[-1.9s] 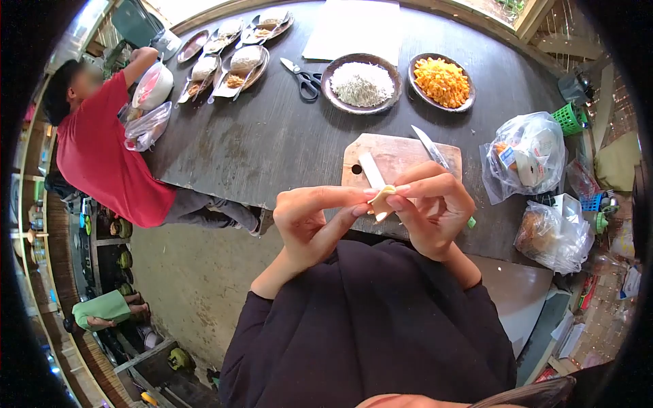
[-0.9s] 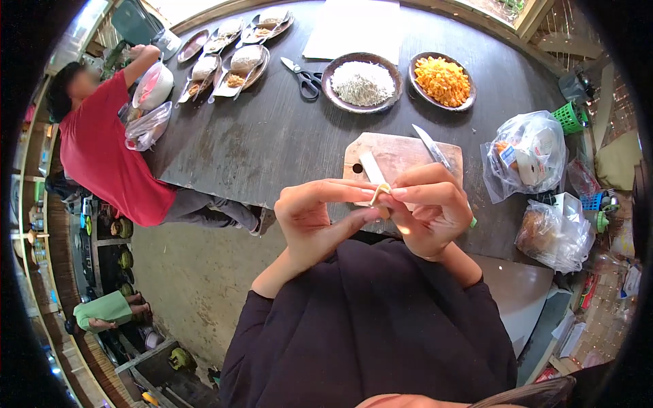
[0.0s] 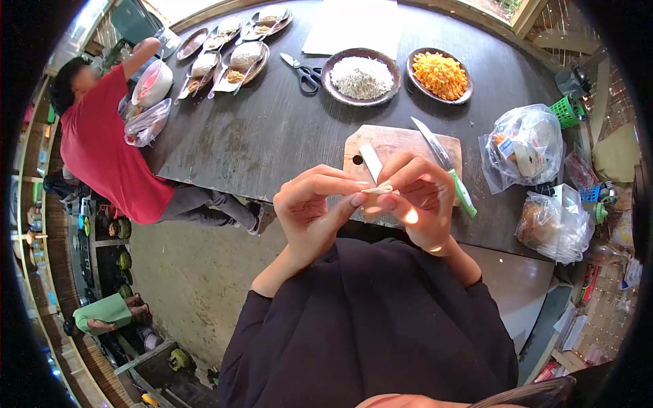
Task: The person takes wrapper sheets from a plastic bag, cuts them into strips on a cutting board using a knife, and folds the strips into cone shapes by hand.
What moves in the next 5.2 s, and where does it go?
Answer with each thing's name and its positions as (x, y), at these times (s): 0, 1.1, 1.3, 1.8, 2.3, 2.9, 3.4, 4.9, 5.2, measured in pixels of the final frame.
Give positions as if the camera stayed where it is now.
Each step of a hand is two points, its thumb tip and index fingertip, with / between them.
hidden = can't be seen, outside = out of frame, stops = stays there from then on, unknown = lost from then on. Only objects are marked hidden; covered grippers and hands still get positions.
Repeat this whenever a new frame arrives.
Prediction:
white wrapper strip: (377, 191) (395, 174) (396, 175) (400, 179) (394, 182) (375, 188) (352, 215) (297, 341) (301, 326)
left hand: (365, 195)/(357, 186) (372, 190)/(364, 176) (369, 190)/(363, 178) (367, 191)/(369, 178) (373, 190)/(371, 178) (358, 201)/(354, 190) (336, 223)/(333, 211) (293, 340)/(290, 332) (296, 326)/(294, 318)
right hand: (375, 200)/(388, 190) (394, 179)/(410, 164) (387, 187)/(408, 164) (387, 186)/(409, 166) (391, 195)/(403, 177) (373, 208)/(381, 201) (352, 227)/(357, 222) (298, 338)/(303, 339) (302, 321)/(306, 320)

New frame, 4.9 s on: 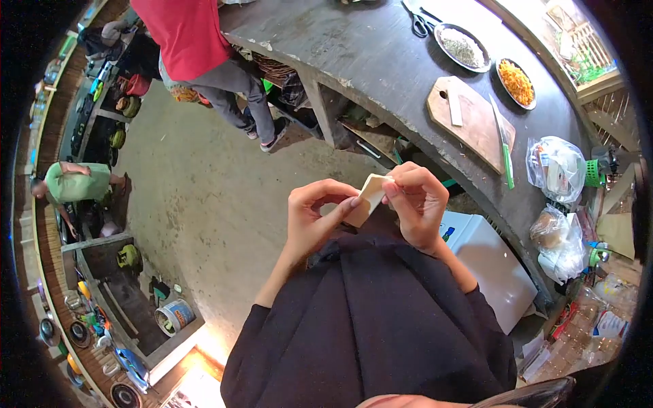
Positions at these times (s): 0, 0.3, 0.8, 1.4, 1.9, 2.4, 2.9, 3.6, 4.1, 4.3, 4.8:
white wrapper strip: (368, 196) (389, 172) (371, 159) (350, 195) (329, 203) (310, 198) (363, 173) (407, 137) (385, 144) (368, 157) (320, 192)
left hand: (356, 198)/(355, 190) (376, 176)/(376, 167) (358, 163)/(359, 158) (338, 198)/(338, 190) (317, 208)/(319, 202) (326, 206)/(318, 187) (343, 166)/(339, 159) (387, 140)/(381, 134) (366, 149)/(366, 143) (347, 165)/(349, 162) (312, 200)/(313, 197)
right hand: (381, 185)/(390, 186) (404, 160)/(409, 160) (364, 172)/(377, 178) (349, 209)/(343, 217) (330, 227)/(331, 236) (329, 229)/(338, 230) (388, 174)/(373, 147) (422, 116)/(389, 109) (371, 132)/(345, 121) (347, 149)/(323, 134) (327, 180)/(311, 169)

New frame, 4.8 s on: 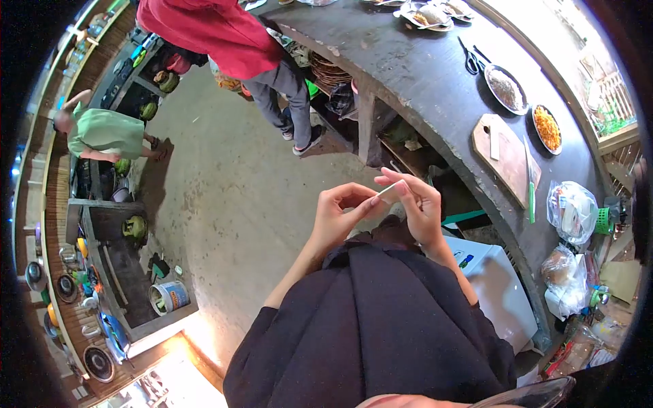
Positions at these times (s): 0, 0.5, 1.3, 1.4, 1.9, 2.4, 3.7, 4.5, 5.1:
white wrapper strip: (386, 191) (398, 192) (493, 150) (501, 152) (535, 139) (512, 156) stops
left hand: (376, 197)/(375, 196) (384, 191)/(382, 188) (475, 134)/(473, 133) (484, 135)/(482, 134) (500, 125)/(500, 121) (504, 184)/(515, 162) (502, 182)/(510, 155) (501, 153)/(516, 149) (502, 160)/(514, 153)
right hand: (398, 181)/(382, 169) (412, 180)/(414, 180) (510, 156)/(512, 158) (515, 160)/(517, 162) (527, 150)/(531, 149) (510, 175)/(513, 174) (496, 191)/(510, 175) (508, 177)/(518, 175) (527, 185)/(539, 183)

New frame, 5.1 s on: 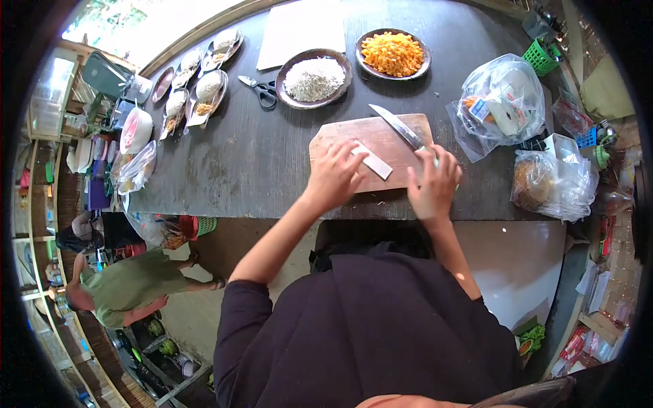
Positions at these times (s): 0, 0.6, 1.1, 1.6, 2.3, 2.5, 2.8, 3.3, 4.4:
green-handled knife: (417, 146) (402, 158) (381, 172) (379, 171) (412, 144) stops
left hand: (361, 174)/(366, 152) (371, 176)/(366, 159) (368, 175)/(363, 160) (364, 173)/(360, 161) (361, 157)/(352, 134) (360, 157)/(358, 137) (355, 158)/(354, 143) (349, 158)/(347, 156) (354, 160)/(357, 154)
right hand: (411, 166)/(421, 150) (418, 175)/(416, 159) (407, 200)/(387, 170) (406, 199)/(383, 168) (423, 166)/(421, 141) (409, 167)/(412, 145) (384, 176)/(391, 161) (381, 170)/(384, 158) (381, 166)/(383, 164)

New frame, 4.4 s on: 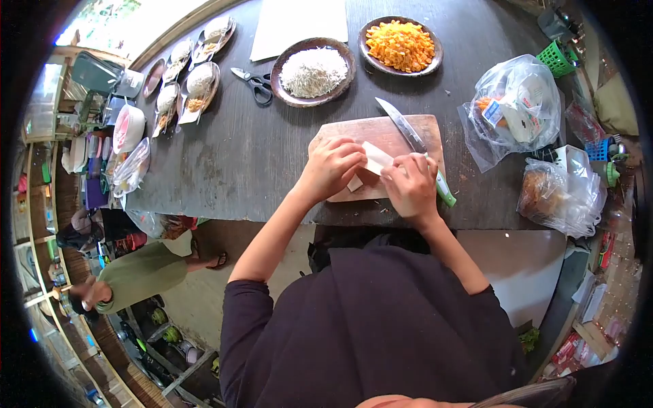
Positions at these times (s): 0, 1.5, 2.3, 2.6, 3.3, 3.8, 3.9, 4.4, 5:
green-handled knife: (419, 149) (400, 179) (399, 180) (398, 180) (396, 179) (396, 180) (400, 178) (399, 182) (402, 185)
left hand: (357, 166)/(360, 159) (385, 201)/(381, 171) (385, 199)/(379, 175) (385, 200)/(379, 175) (385, 199)/(380, 173) (359, 162)/(360, 138) (357, 161)/(365, 142) (352, 159)/(366, 146) (354, 160)/(368, 146)
right hand: (386, 174)/(388, 172) (425, 197)/(406, 174) (422, 203)/(402, 179) (423, 204)/(401, 178) (421, 198)/(399, 174) (422, 196)/(400, 173) (424, 193)/(402, 170) (425, 197)/(404, 176) (433, 205)/(411, 182)

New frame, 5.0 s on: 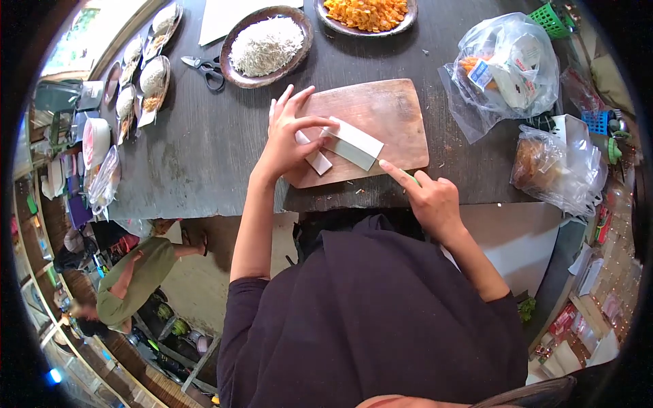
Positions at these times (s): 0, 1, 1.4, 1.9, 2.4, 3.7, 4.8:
white wrapper strip: (314, 155) (314, 155) (314, 155) (314, 155) (314, 155) (300, 164) (265, 193)
white wrapper strip: hidden (340, 144) (341, 146) (293, 114) (348, 133) stops
green-handled knife: (377, 163) (438, 167) (436, 164) (434, 160) (430, 152) (398, 117) (398, 117)
left hand: (320, 139)/(334, 121) (366, 180)/(371, 156) (364, 176)/(365, 165) (289, 115)/(288, 107) (342, 161)/(338, 152) (285, 156)/(282, 135) (270, 210)/(272, 197)
right hand: (415, 183)/(387, 160) (461, 200)/(454, 169) unknown

